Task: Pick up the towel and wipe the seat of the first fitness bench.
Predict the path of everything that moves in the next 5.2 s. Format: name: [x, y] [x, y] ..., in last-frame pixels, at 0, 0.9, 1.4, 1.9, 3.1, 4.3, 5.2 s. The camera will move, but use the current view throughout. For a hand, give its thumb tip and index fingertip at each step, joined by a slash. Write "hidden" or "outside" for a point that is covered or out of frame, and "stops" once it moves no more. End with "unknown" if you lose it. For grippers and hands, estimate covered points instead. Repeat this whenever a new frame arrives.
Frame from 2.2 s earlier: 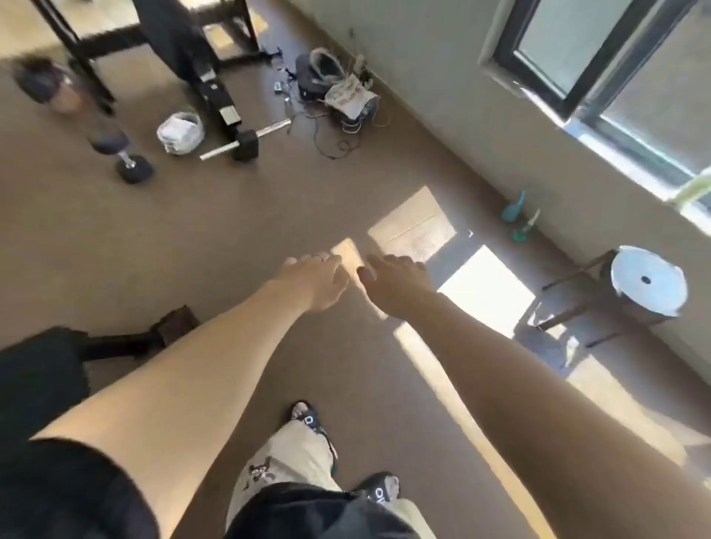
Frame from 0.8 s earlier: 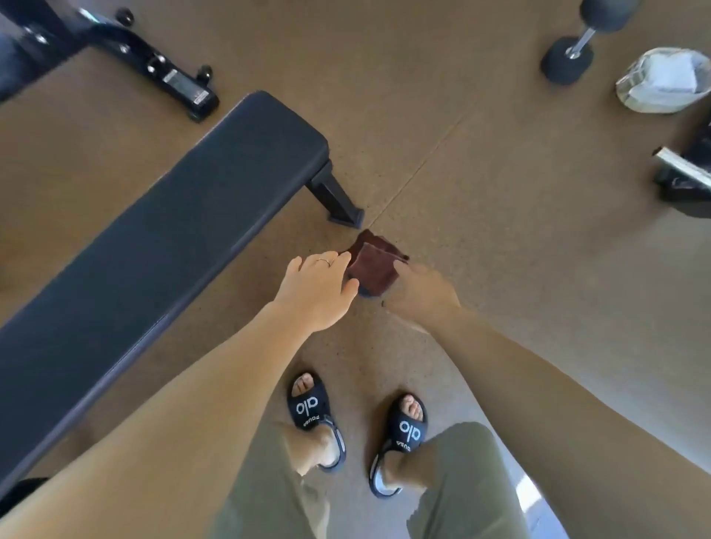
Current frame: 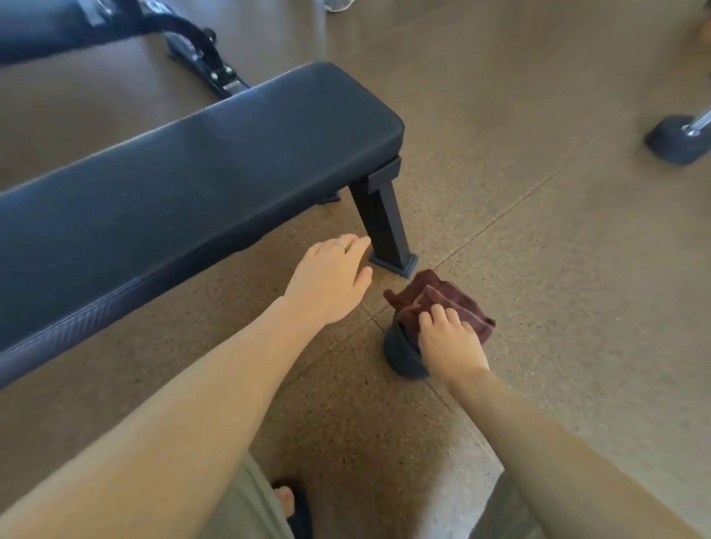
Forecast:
brown towel: [440, 309] [310, 146] [308, 145] [315, 118] [335, 88] [366, 106] [299, 149]
left hand: [370, 265]/[367, 232] [262, 178]/[256, 167] [261, 181]/[257, 173] [260, 180]/[254, 173] stops
right hand: [423, 339]/[422, 324] [266, 160]/[277, 161] [272, 148]/[279, 146] [279, 127]/[279, 116] [302, 81]/[300, 75] [339, 98]/[340, 99] [264, 157]/[266, 157]

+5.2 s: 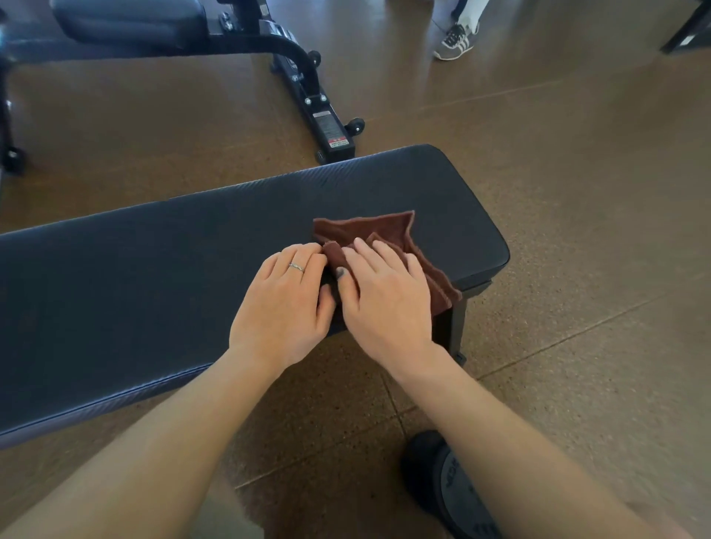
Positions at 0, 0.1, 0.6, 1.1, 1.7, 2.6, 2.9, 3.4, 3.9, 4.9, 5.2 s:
brown towel: [383, 261] [391, 251] [374, 260] [364, 267] [360, 179] [379, 230] [407, 233] [366, 261] [339, 278] [282, 285] [257, 259]
left hand: [326, 281]/[321, 262] [327, 283]/[322, 263] [323, 280]/[320, 259] [288, 267]/[284, 256] [271, 256]/[257, 240] [273, 257]/[258, 239] [271, 258]/[258, 237] [272, 258]/[258, 236] [262, 260]/[254, 236] [191, 305]/[189, 283] [189, 301]/[187, 277]
right hand: [342, 266]/[342, 253] [365, 248]/[365, 235] [340, 255]/[349, 243] [325, 269]/[329, 252] [330, 178]/[332, 172] [336, 226]/[342, 211] [379, 230]/[383, 218] [344, 265]/[347, 253] [295, 288]/[301, 269] [244, 298]/[250, 281] [208, 266]/[216, 254]

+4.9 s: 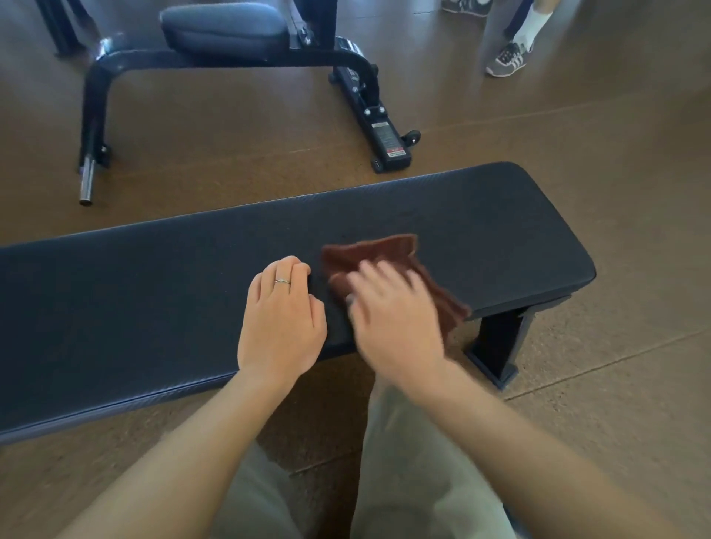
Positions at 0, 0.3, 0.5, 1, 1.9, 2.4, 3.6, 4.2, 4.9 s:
brown towel: [389, 283] [365, 258] [347, 215] [380, 218] [377, 207] [330, 230] [253, 316] [242, 323] [255, 300]
left hand: [308, 294]/[302, 275] [308, 291]/[301, 270] [304, 296]/[298, 275] [304, 296]/[298, 277] [305, 294]/[301, 276] [305, 297]/[298, 277] [152, 319]/[145, 306] [155, 318]/[147, 303] [157, 320]/[148, 301]
right hand: [359, 292]/[356, 277] [328, 261]/[325, 251] [317, 215]/[314, 205] [348, 212]/[351, 215] [355, 206]/[352, 197] [295, 238]/[292, 227] [206, 322]/[225, 296] [193, 331]/[213, 306] [210, 312]/[227, 289]

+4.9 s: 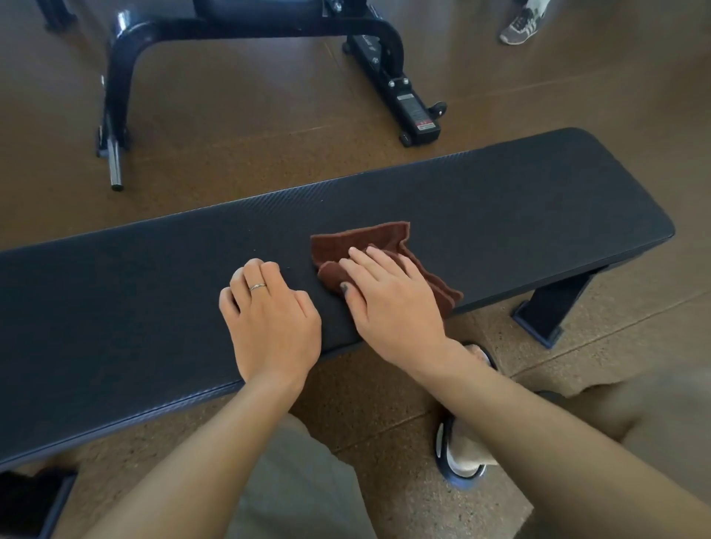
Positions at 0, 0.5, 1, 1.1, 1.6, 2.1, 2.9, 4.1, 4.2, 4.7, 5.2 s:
brown towel: [380, 269] [339, 245] [409, 183] [465, 173] [391, 206] [402, 271] [444, 215] [383, 247] [382, 248] [263, 222] [415, 186]
left hand: [286, 293]/[270, 277] [281, 292]/[269, 280] [284, 292]/[273, 279] [283, 293]/[273, 280] [284, 294]/[273, 279] [287, 297]/[274, 280] [270, 298]/[261, 288] [223, 315]/[221, 307] stops
right hand: [344, 282]/[343, 261] [306, 255]/[303, 244] [379, 168]/[378, 169] [435, 154]/[434, 158] [369, 212]/[365, 197] [365, 286]/[362, 263] [408, 212]/[409, 199] [350, 248]/[349, 228] [346, 254]/[345, 231] [220, 229]/[214, 218] [372, 174]/[370, 167]

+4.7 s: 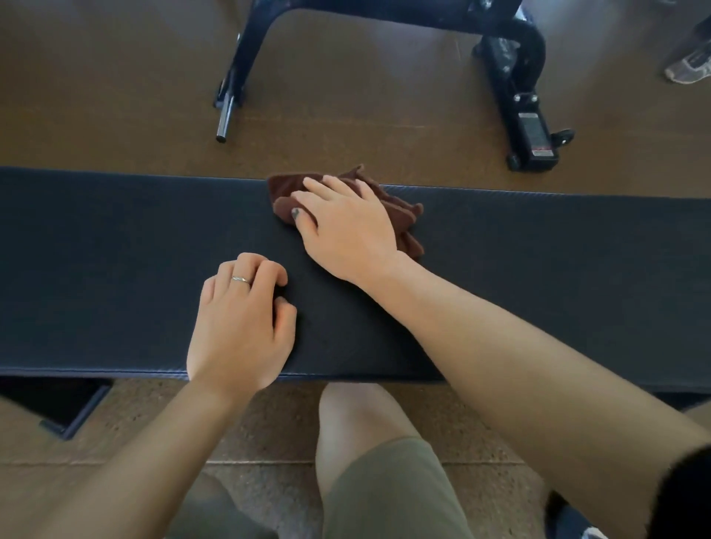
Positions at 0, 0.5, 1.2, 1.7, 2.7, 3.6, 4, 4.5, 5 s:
brown towel: [344, 212] [525, 220] [421, 229] [316, 261] [428, 303] [251, 233] [436, 215] [369, 221] [256, 261]
left hand: [275, 298]/[275, 288] [272, 297]/[275, 288] [268, 297]/[276, 290] [187, 291]/[191, 290] [166, 294]/[182, 300] [158, 294]/[171, 278] [168, 297]/[181, 292] [168, 295]/[177, 289] [139, 287]/[156, 292]
right hand: [301, 208]/[298, 194] [479, 193]/[478, 184] [370, 213]/[377, 191] [276, 273]/[279, 250] [389, 313]/[388, 280] [198, 247]/[198, 229] [395, 191]/[401, 178] [346, 231]/[347, 210] [200, 276]/[212, 243]

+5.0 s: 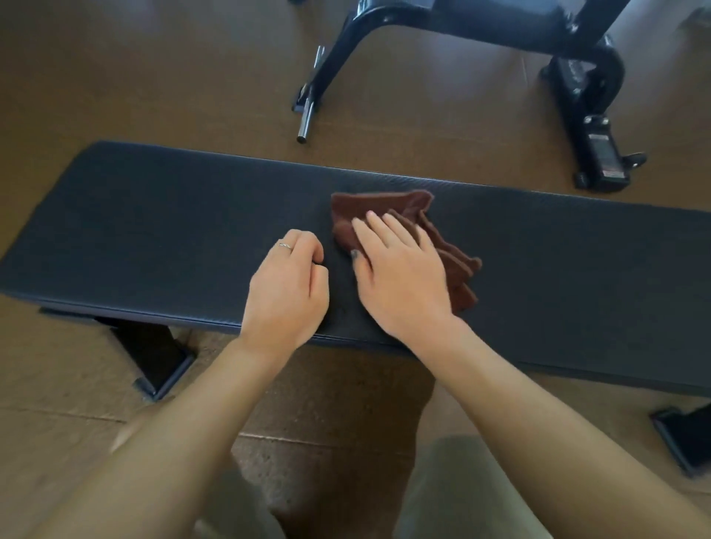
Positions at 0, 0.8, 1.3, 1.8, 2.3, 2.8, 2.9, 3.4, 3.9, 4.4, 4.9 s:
brown towel: [400, 244] [301, 271] [324, 228] [448, 268] [372, 276] [308, 277] [307, 263] [298, 249] [329, 187] [452, 209] [394, 236]
left hand: [309, 257]/[316, 264] [231, 247]/[239, 239] [233, 253]/[239, 238] [221, 249]/[235, 241] [219, 250]/[234, 242] [223, 249]/[237, 244] [223, 250]/[236, 245] [223, 251]/[236, 245] [220, 248]/[236, 245] stops
right hand: [353, 253]/[355, 226] [247, 269]/[267, 249] [280, 218]/[297, 201] [409, 255]/[426, 240] [341, 277]/[358, 252] [262, 266]/[275, 248] [284, 235]/[273, 233] [337, 230]/[358, 198] [288, 177]/[296, 161] [432, 192]/[434, 182] [385, 244]/[387, 224]

